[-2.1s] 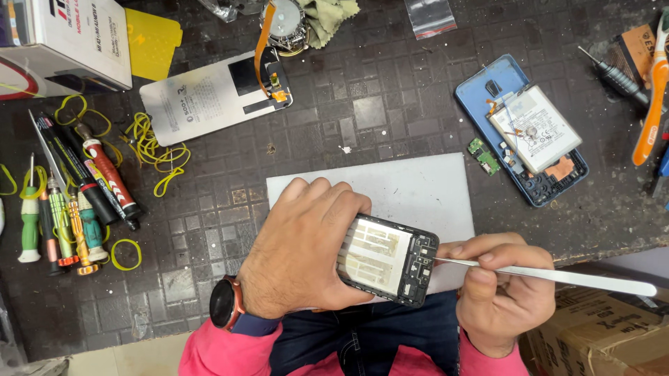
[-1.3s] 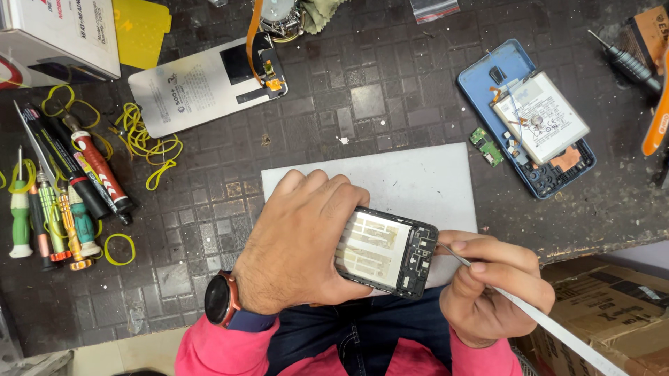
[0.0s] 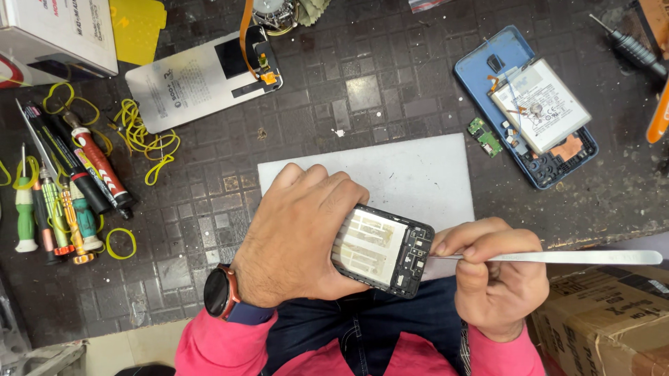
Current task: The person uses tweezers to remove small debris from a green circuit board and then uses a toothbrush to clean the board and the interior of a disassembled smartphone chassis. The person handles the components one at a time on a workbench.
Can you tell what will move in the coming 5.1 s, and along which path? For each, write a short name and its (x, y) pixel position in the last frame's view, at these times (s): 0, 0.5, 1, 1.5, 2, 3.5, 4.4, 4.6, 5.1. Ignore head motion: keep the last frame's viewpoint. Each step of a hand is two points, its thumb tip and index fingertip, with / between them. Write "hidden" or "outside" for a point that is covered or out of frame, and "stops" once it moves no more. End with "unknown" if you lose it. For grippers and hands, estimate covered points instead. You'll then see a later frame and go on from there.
silver metal tweezers: (547, 257) (522, 244) (549, 261) (546, 268) (545, 261) (550, 247) (548, 249) (547, 248) (544, 256)
right hand: (466, 261)/(474, 246) (451, 263)/(456, 260) (460, 258)/(469, 253) (462, 259)/(474, 251) (459, 256)/(469, 255) (464, 238)/(469, 236) (468, 238)/(480, 231) (468, 233)/(479, 231) (464, 233)/(478, 230)

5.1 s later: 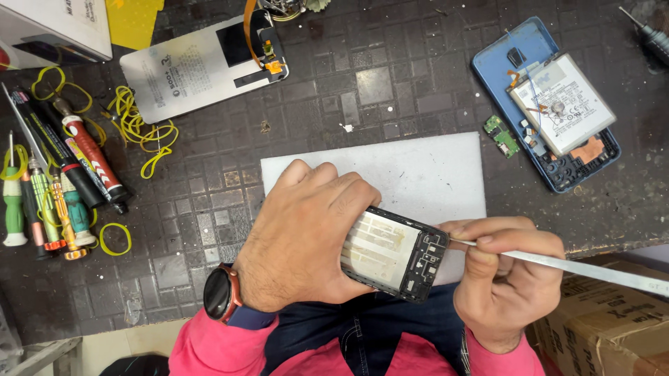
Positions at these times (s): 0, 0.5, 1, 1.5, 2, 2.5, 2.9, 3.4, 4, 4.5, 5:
black smartphone chassis: (380, 251) (380, 252) (386, 253) (374, 224) (372, 223) (377, 221) (374, 222) stops
silver metal tweezers: (565, 265) (562, 265) (582, 281) (594, 284) (553, 277) (548, 283) (540, 279) (523, 284) (532, 293) (535, 303) (516, 297)
left hand: (388, 277)/(371, 207) (387, 278)/(372, 206) (395, 304)/(389, 220) (385, 233)/(360, 205) (387, 233)/(356, 212) stops
right hand: (479, 237)/(493, 234) (485, 245)/(499, 236) (501, 263)/(508, 253) (557, 269)/(564, 262) (497, 253)/(510, 230) (489, 248)/(517, 238) (484, 245)/(506, 239) (463, 246)/(485, 236) (462, 246)/(491, 238) (473, 258)/(503, 245) (449, 251)/(469, 236)

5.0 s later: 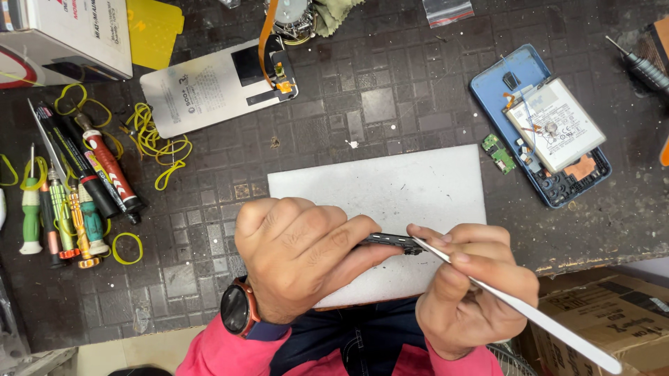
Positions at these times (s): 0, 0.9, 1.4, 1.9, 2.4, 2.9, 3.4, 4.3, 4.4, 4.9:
black smartphone chassis: (380, 238) (377, 239) (379, 239) (378, 239) (381, 240) (380, 239) (377, 234) (369, 231) stops
silver metal tweezers: (517, 305) (497, 296) (494, 299) (490, 302) (542, 294) (547, 287) (531, 298) (524, 304) (524, 304) (521, 298)
right hand: (452, 262)/(471, 248) (432, 260)/(453, 250) (429, 259)/(448, 250) (423, 267)/(442, 252) (484, 262)/(501, 253) (487, 265)/(507, 250) (479, 266)/(502, 255) (469, 260)/(494, 256) (466, 262)/(493, 254) (460, 258)/(487, 251)

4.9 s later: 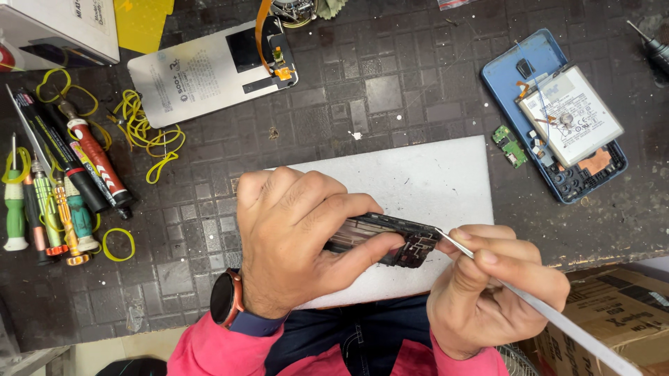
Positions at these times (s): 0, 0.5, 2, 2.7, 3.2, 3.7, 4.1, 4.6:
black smartphone chassis: (371, 228) (373, 228) (385, 234) (363, 232) (361, 235) (361, 229) (359, 224) (357, 218)
silver metal tweezers: (536, 303) (540, 294) (564, 283) (539, 305) (536, 305) (542, 310) (537, 311) (521, 306)
left hand: (400, 241)/(370, 210) (401, 239)/(372, 210) (405, 246)/(376, 219) (384, 229)/(350, 203) (382, 225)/(342, 210) (381, 223)/(342, 206) (384, 220)/(342, 201) (380, 212)/(343, 190)
right hand: (472, 258)/(500, 251) (461, 246)/(490, 241) (488, 250)/(505, 247) (474, 265)/(508, 259) (471, 260)/(505, 259) (469, 274)/(499, 267) (467, 271)/(500, 265) (462, 251)/(496, 254)

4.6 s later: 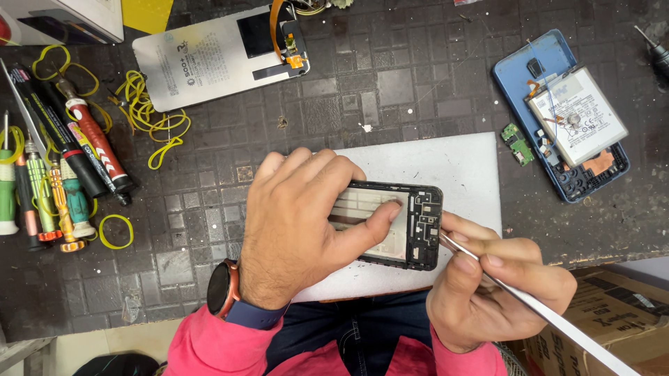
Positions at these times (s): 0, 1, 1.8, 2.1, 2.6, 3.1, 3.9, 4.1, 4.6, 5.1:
black smartphone chassis: (368, 213) (366, 212) (368, 211) (367, 212) (369, 212) (371, 215) (376, 215) (377, 218) stops
silver metal tweezers: (533, 304) (532, 294) (540, 296) (539, 300) (533, 306) (502, 307) (480, 308) (481, 309) (484, 300) (531, 302)
left hand: (392, 207)/(355, 184) (392, 206)/(351, 188) (395, 204)/(352, 189) (394, 205)/(353, 189) (396, 205)/(355, 188) (396, 211)/(355, 194) (402, 214)/(359, 196) (403, 223)/(359, 200) stops
right hand: (474, 248)/(507, 252) (461, 233)/(497, 239) (460, 237)/(495, 243) (457, 237)/(492, 243) (452, 235)/(487, 242) (446, 224)/(481, 241) (437, 225)/(467, 247) (440, 231)/(470, 254) (446, 233)/(479, 249) (483, 241)/(509, 235)

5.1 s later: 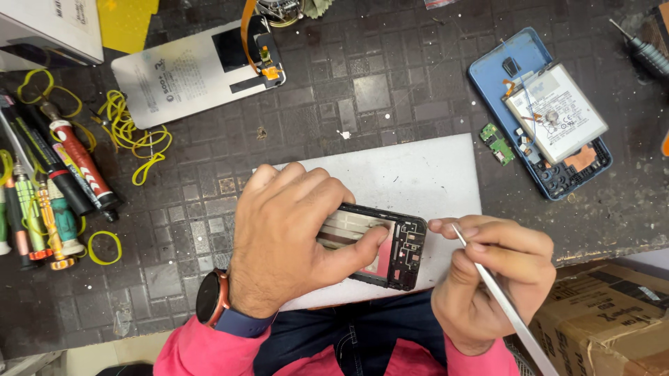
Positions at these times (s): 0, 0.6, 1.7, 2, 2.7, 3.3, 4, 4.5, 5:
black smartphone chassis: (358, 234) (357, 232) (360, 233) (362, 233) (364, 237) (364, 240) (354, 238) (355, 239) (348, 245)
silver metal tweezers: (507, 308) (525, 305) (511, 304) (517, 304) (543, 303) (520, 287) outside (666, 134) (629, 133)
orange and white toothbrush: (666, 146) (666, 146) (666, 146) (666, 146) (666, 146) (666, 146) (666, 146) (666, 146) outside
left hand: (384, 234)/(339, 213) (383, 231)/(339, 212) (385, 231)/(342, 213) (386, 231)/(341, 214) (389, 240)/(344, 217) (394, 245)/(345, 215) (382, 233)/(338, 218) (384, 236)/(339, 221) (376, 243)/(333, 221)
right hand: (459, 248)/(484, 241) (452, 248)/(479, 244) (444, 241)/(473, 244) (444, 237)/(471, 243) (456, 244)/(483, 244) (436, 230)/(455, 229) (607, 239)/(631, 201) outside outside

